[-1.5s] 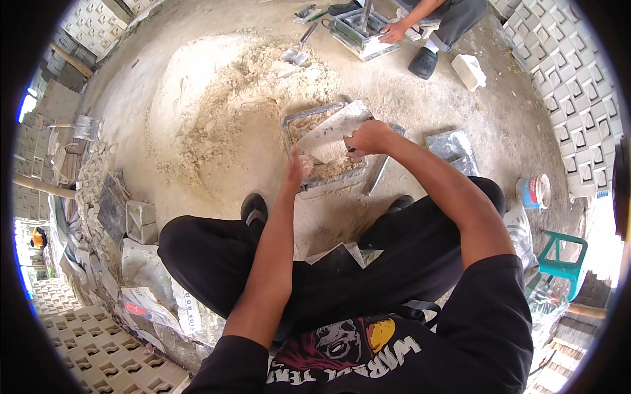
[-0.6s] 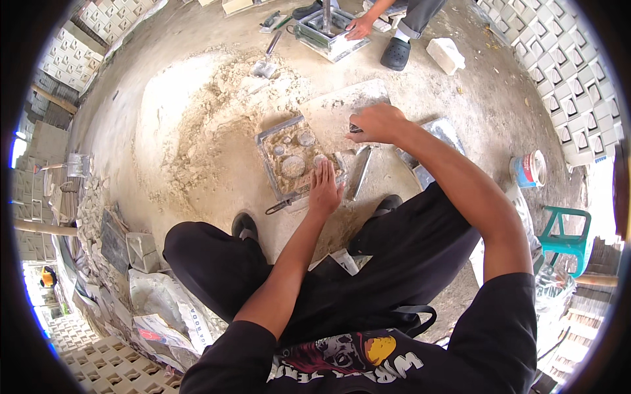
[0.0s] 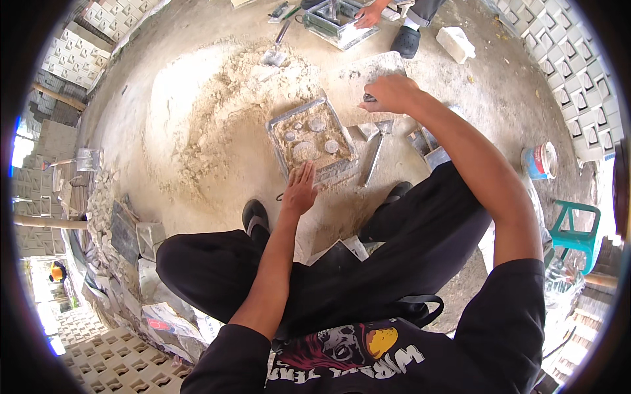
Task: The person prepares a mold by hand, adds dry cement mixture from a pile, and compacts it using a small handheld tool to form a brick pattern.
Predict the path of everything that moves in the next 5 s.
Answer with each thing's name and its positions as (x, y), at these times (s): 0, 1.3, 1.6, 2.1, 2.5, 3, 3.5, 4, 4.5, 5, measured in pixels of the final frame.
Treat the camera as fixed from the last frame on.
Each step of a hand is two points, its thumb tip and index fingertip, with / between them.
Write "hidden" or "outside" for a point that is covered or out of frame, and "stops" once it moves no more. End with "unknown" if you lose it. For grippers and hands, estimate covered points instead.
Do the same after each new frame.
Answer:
flat rectangular trowel with black handle: (367, 87) (406, 97) (381, 98) (337, 89) (288, 128) (304, 86) (317, 101) (250, 125) (260, 153) (249, 145)
left hand: (316, 187)/(313, 164) (355, 175)/(345, 155) (331, 180)/(328, 159) (311, 174)/(312, 156) (247, 155)/(245, 153) (295, 150)/(283, 138) (292, 142)/(280, 128) (215, 154)/(212, 153) (225, 175)/(223, 177) (218, 177)/(219, 179)
right hand: (365, 109)/(376, 98) (400, 105)/(413, 100) (374, 108)/(390, 102) (323, 88)/(348, 90) (280, 121)/(305, 122) (296, 79)/(320, 82) (310, 91)/(331, 93) (242, 120)/(250, 129) (254, 154)/(264, 157) (241, 148)/(252, 149)

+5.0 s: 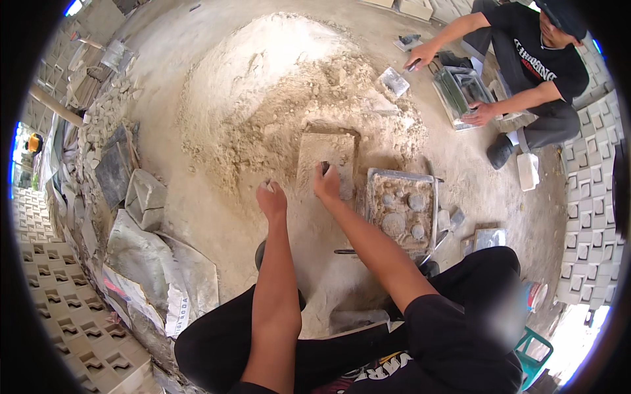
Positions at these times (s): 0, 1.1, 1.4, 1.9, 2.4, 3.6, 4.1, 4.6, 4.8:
flat rectangular trowel with black handle: (326, 165) (445, 213) (432, 200) (455, 208) (470, 210) (459, 205) (459, 209) stops
left hand: (272, 181)/(269, 181) (401, 191)/(392, 191) (370, 178)/(367, 185) (404, 232)/(405, 210) (407, 222)/(404, 199) (385, 242)/(387, 216) (400, 242)/(402, 216) stops
right hand: (317, 165)/(325, 171) (441, 226)/(447, 222) (427, 220)/(436, 210) (449, 226)/(457, 220) (462, 223)/(468, 221) (461, 196)/(461, 205) (460, 207)/(459, 216) (465, 203)/(465, 211) (460, 207)/(462, 214)

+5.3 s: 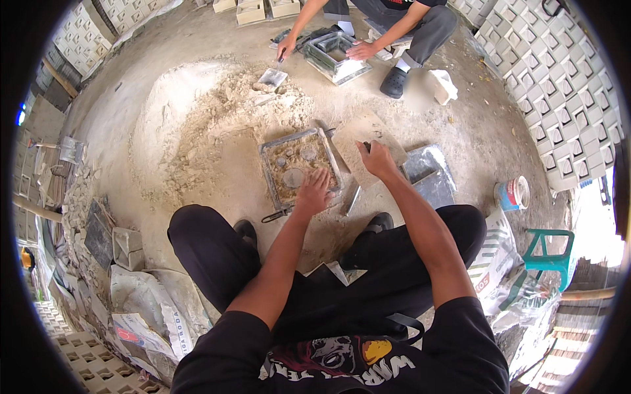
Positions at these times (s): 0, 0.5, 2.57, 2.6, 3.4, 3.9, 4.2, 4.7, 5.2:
flat rectangular trowel with black handle: (367, 146) (338, 134) (235, 174) stops
metal tamper rod with flat head: (354, 199) (354, 199) (363, 179) (362, 180) (349, 145) (346, 124) (340, 131) (334, 140) (327, 122)
left hand: (332, 195)/(330, 173) (267, 161)/(263, 159) (275, 175)/(261, 178) (274, 176)/(261, 178) (296, 176)/(280, 161) (294, 174)/(276, 161) (293, 173)/(275, 162) (288, 171)/(269, 161) (288, 170)/(271, 162)
right hand: (358, 143)/(371, 151) (326, 126)/(338, 137) (348, 199)/(358, 197) (347, 200)/(357, 198) (343, 144)/(353, 145) (370, 105)/(368, 130) (352, 116)/(354, 142) (344, 130)/(342, 151) (335, 115)/(332, 136)

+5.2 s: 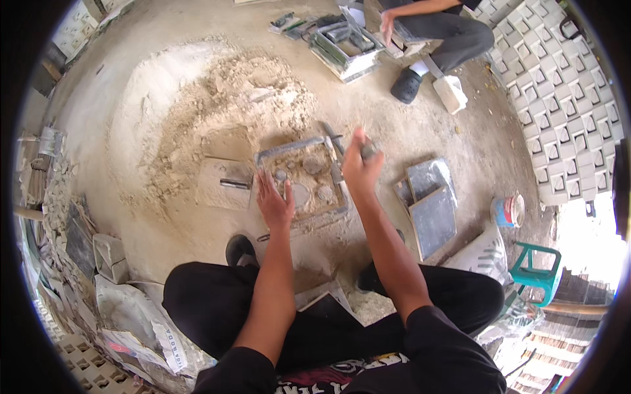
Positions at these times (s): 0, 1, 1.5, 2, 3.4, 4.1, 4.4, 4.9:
metal tamper rod with flat head: (359, 158) (341, 124) (339, 130) (347, 147) (357, 187) (370, 188) (363, 182) (362, 186)
right hand: (356, 133)/(348, 157) (331, 98)/(330, 122) (329, 108)/(330, 134) (344, 126)/(339, 148) (365, 159)/(360, 185) (373, 165)/(369, 192) (359, 159)/(354, 181) (358, 166)/(356, 188)

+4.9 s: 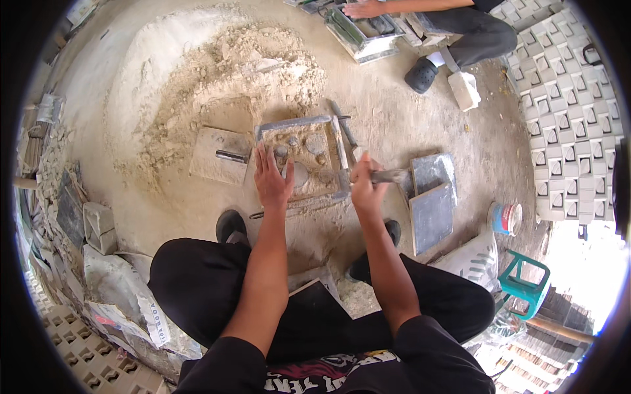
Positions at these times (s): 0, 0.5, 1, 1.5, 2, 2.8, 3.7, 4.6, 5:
metal tamper rod with flat head: (367, 176) (366, 173) (357, 138) (354, 123) (337, 125) (350, 148) (343, 150) (336, 162) (338, 156)
right hand: (365, 155)/(361, 177) (359, 147)/(353, 166) (353, 112)/(350, 134) (354, 96)/(348, 119) (332, 99)/(332, 122) (348, 131)/(344, 143) (325, 141)/(335, 157) (315, 153)/(320, 162) (320, 146)/(326, 160)

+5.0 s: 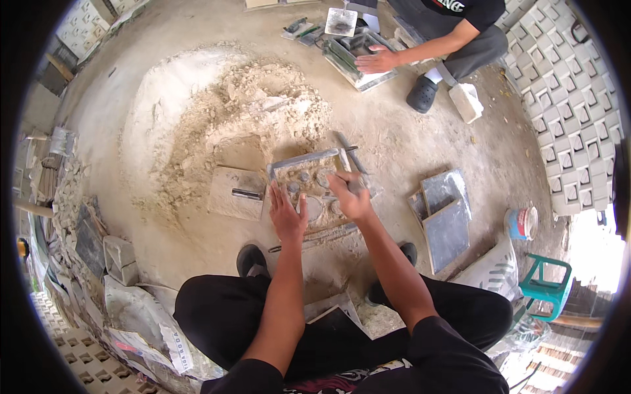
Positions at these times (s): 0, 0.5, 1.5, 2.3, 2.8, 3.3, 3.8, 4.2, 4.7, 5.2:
metal tamper rod with flat head: (347, 186) (345, 183) (344, 177) (328, 171) (322, 174) (313, 158) (321, 181) (316, 176) (338, 179) (351, 178)
right hand: (330, 177)/(337, 191) (328, 172)/(334, 186) (329, 153)/(329, 176) (318, 148)/(322, 172) (306, 165)/(308, 173) (297, 143)/(298, 159) (307, 171)/(317, 184) (296, 171)/(303, 184) (321, 169)/(329, 184) (332, 167)/(342, 182)

